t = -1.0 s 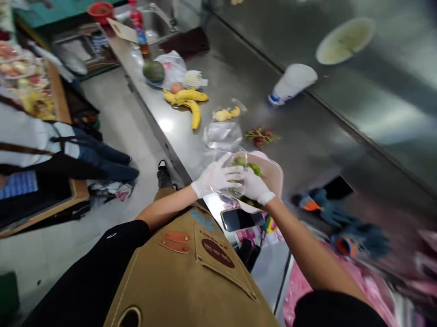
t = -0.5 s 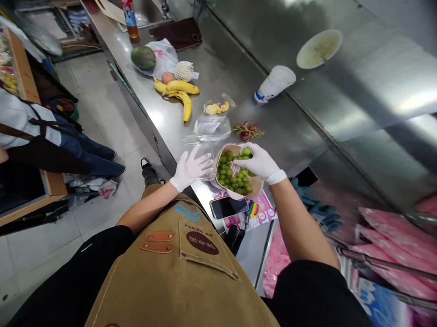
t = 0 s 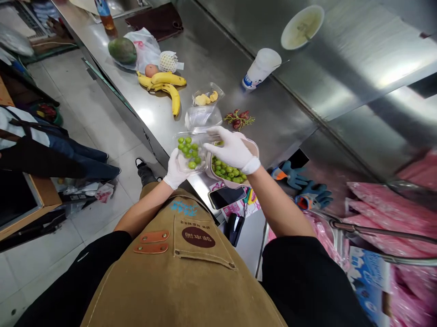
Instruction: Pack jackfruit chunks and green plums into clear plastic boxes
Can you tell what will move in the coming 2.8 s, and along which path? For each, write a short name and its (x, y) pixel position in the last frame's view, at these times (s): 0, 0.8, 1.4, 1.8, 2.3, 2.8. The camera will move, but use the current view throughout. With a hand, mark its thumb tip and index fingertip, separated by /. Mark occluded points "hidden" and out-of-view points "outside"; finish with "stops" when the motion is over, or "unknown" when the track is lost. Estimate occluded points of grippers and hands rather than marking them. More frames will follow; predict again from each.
clear plastic box: (191, 151) (188, 152) (189, 152) (185, 152) (183, 154) (184, 155)
handful of green plums: hidden (229, 158) (203, 137) hidden hidden hidden
left hand: (178, 148)/(190, 143) (184, 147)/(188, 147) (182, 143)/(186, 145) (178, 145)/(179, 144) (179, 147)/(176, 149) (176, 146)/(175, 150)
right hand: (203, 146)/(203, 135) (223, 168)/(223, 157) (193, 142)/(199, 141) (221, 146)/(219, 143) (220, 169)/(226, 161) (229, 160)/(231, 159)

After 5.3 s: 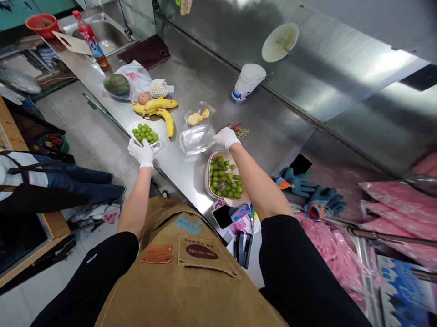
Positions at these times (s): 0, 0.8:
left hand: (145, 142)/(136, 137) (190, 159)/(213, 165)

